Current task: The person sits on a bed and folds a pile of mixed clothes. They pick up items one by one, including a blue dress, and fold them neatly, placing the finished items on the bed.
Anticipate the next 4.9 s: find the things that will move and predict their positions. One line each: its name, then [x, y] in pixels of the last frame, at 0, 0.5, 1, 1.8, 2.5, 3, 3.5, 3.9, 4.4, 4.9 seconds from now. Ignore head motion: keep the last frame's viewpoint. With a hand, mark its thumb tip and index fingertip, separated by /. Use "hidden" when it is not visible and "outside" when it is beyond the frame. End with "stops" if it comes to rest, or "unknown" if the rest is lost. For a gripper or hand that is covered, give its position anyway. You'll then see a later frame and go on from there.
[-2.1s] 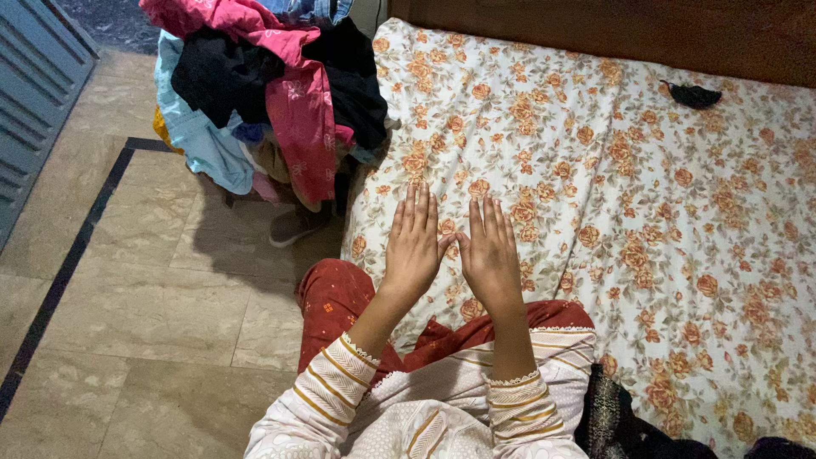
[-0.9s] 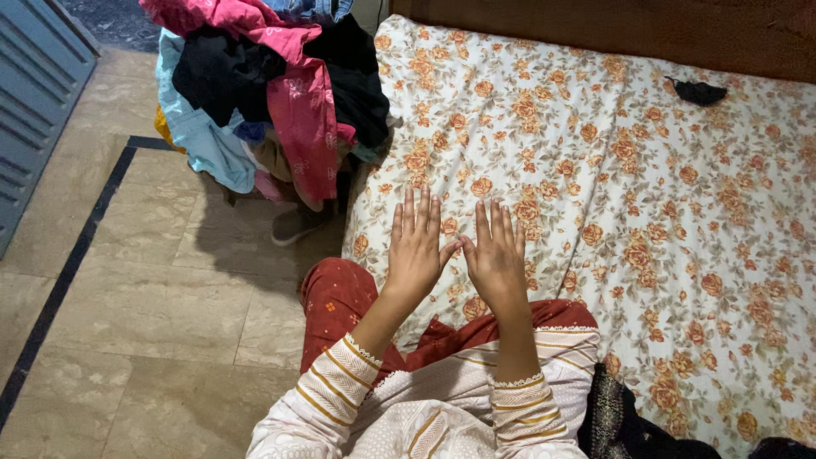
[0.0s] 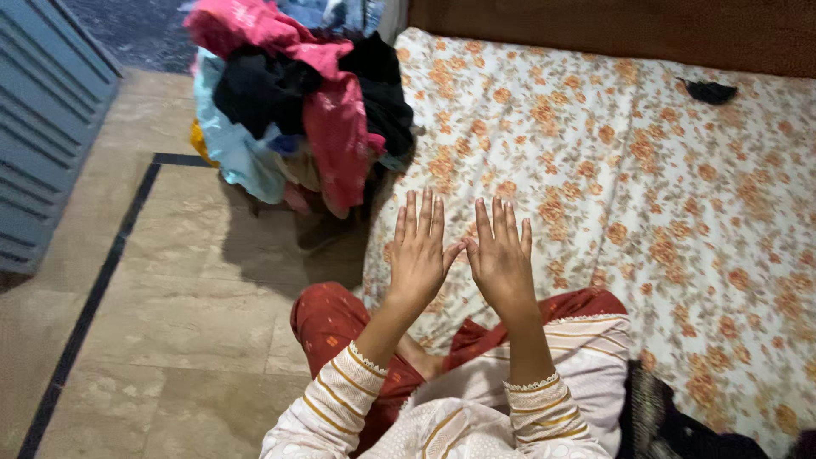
bundle of pink, black and denim clothes: [312, 84] [312, 84] [312, 84] [289, 78] [389, 120] [469, 158] [466, 164] [458, 157] [630, 168] [536, 197]
left hand: [464, 245]/[437, 199] [364, 195]/[324, 154] [295, 69]/[253, 24] [269, 72]/[246, 45] [411, 126]/[411, 106] [431, 192]/[417, 126] [431, 169]/[420, 110] [438, 133]/[432, 127] [646, 169]/[672, 128] [494, 194]/[484, 162]
right hand: [464, 241]/[481, 203] [361, 194]/[372, 153] [290, 63]/[298, 12] [316, 64]/[312, 36] [428, 136]/[447, 116] [529, 171]/[558, 140] [517, 177]/[547, 180] [457, 173]/[467, 159] [582, 228]/[597, 227] [548, 228]/[565, 191]

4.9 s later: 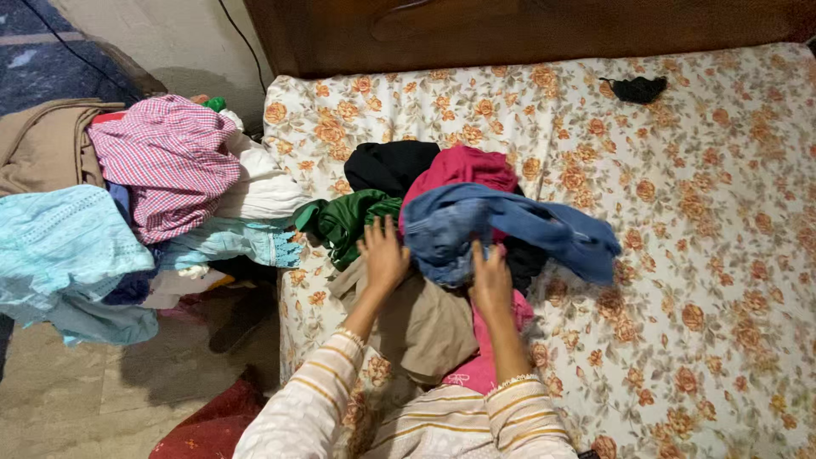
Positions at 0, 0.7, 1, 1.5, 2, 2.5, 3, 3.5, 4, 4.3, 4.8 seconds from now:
bundle of pink, black and denim clothes: [453, 242] [455, 227] [515, 225] [680, 321] [680, 316] [655, 418] stops
bundle of aqua, beige and checked clothes: [83, 198] [83, 198] [83, 198] [83, 198] [83, 198] [83, 198] [83, 198] [98, 216] [84, 210] [126, 184] [423, 161]
left hand: [406, 249]/[386, 215] [425, 250]/[396, 209] [491, 257]/[465, 203] [661, 341]/[668, 281] [611, 332]/[660, 295] [474, 259]/[475, 210] [186, 225]/[117, 191] [118, 250]/[24, 213] [90, 240]/[43, 208] [120, 227]/[95, 196] [425, 222]/[419, 181]
right hand: [472, 279]/[480, 236] [461, 263]/[483, 238] [528, 276]/[547, 254] [685, 372]/[712, 365] [688, 354]/[718, 337] [536, 247]/[558, 214] [188, 228]/[165, 184] [168, 212]/[116, 182] [168, 205]/[141, 179] [215, 201]/[209, 169] [489, 227]/[510, 188]

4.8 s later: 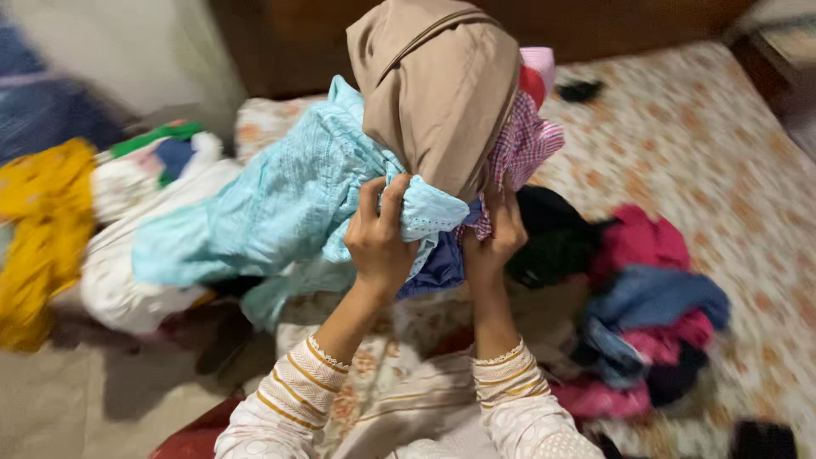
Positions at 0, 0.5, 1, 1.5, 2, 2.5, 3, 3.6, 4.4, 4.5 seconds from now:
bundle of aqua, beige and checked clothes: [408, 159] [689, 260] [628, 278] [628, 287] [609, 278] [651, 291] [637, 290] [651, 270] [603, 250] [603, 250]
left hand: [416, 216]/[406, 176] [681, 295]/[721, 266] [621, 314]/[630, 257] [424, 306]/[404, 260] [459, 283]/[437, 242] [606, 351]/[658, 293] [605, 350]/[659, 307] [629, 357]/[668, 307] [578, 334]/[604, 285] [562, 323]/[583, 273]
right hand: [477, 216]/[493, 177] [743, 329]/[783, 315] [659, 346]/[694, 308] [431, 314]/[428, 254] [487, 263]/[478, 233] [676, 358]/[727, 360] [604, 345]/[617, 345] [746, 358]/[779, 353] [650, 263]/[681, 242] [624, 260]/[656, 238]

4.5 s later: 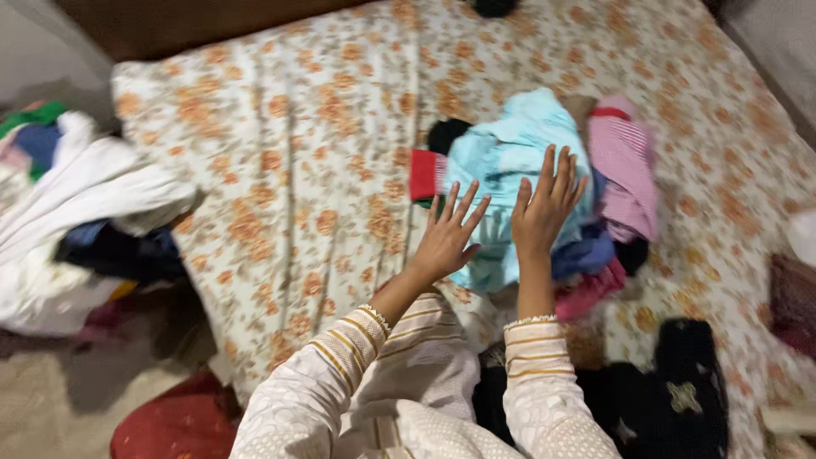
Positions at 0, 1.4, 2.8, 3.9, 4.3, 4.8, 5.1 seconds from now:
bundle of yellow and white clothes: [70, 210] outside outside [571, 94] [551, 108] [512, 94] [512, 94]
black garment: [121, 252] [121, 252] [92, 346] [413, 230] [372, 191] stops
left hand: [477, 250]/[488, 198] [3, 265]/outside outside unknown
right hand: [523, 179]/[550, 151] [56, 237]/outside outside [627, 24]/outside [580, 113]/[593, 86] [403, 182]/[412, 142] [369, 250]/[356, 195]

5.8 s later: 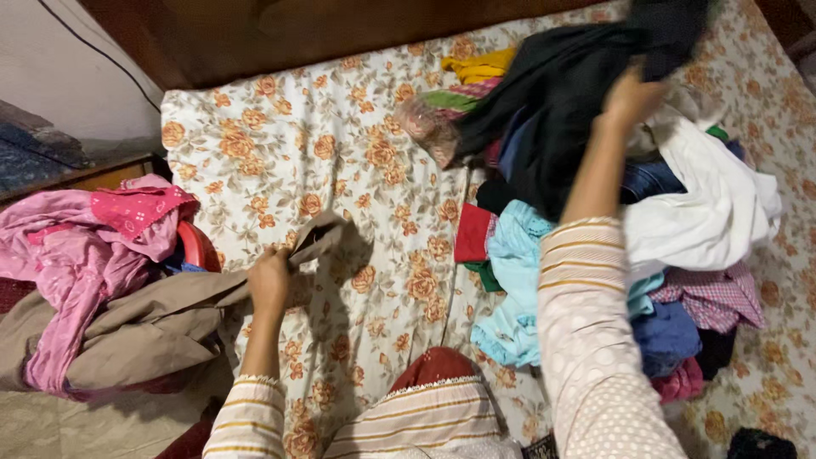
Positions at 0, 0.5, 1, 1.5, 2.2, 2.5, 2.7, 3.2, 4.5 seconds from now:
black garment: [567, 96] [516, 108] [436, 136] stops
bundle of pink and khaki clothes: [115, 293] [90, 308] [82, 305] [106, 293] [94, 278] outside [15, 206] [479, 130] [486, 156]
bundle of blue clothes: hidden hidden hidden [95, 376] [95, 376] [95, 376] [95, 376] [95, 376] [106, 325]
left hand: [287, 264]/[287, 251] [248, 293]/[236, 272] [119, 337]/[76, 331] [105, 333]/[32, 321] [48, 295]/[53, 298] outside/[1, 258] outside [372, 248]/[325, 169] [222, 301]/[181, 276]
right hand: [632, 54]/[657, 74] [529, 107]/[567, 75] [227, 285]/[208, 243] [164, 310]/[127, 258] [123, 283]/[130, 269] [41, 278]/[48, 258] [73, 198]/[82, 172] [603, 55]/[630, 23] [221, 290]/[190, 260]

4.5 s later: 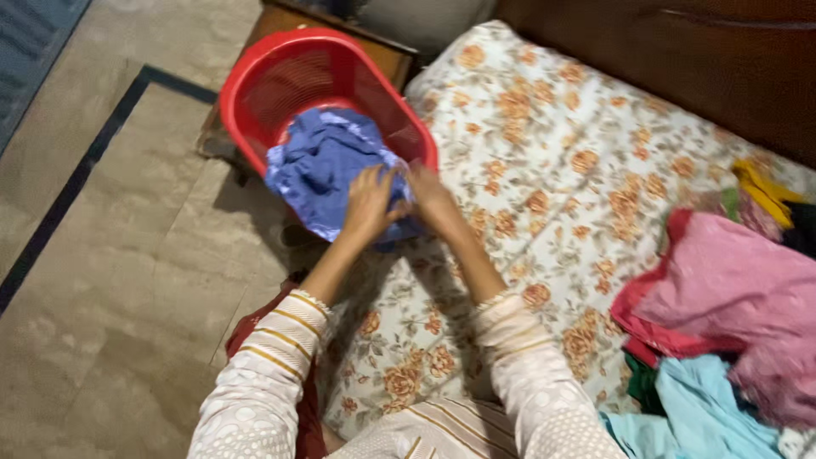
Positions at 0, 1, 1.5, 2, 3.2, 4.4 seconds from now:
bundle of blue clothes: [338, 172] [462, 208] outside outside outside outside
red plastic laundry basket: [325, 128] [325, 128] [325, 128] [325, 128] [341, 129] [699, 301]
left hand: [407, 217]/[396, 171] [461, 204]/[450, 170] [604, 396]/[644, 309] outside [382, 237]/[364, 187] [611, 458]/[622, 448]
right hand: [408, 205]/[409, 163] [459, 268]/[529, 185] outside outside [393, 217]/[386, 193] outside

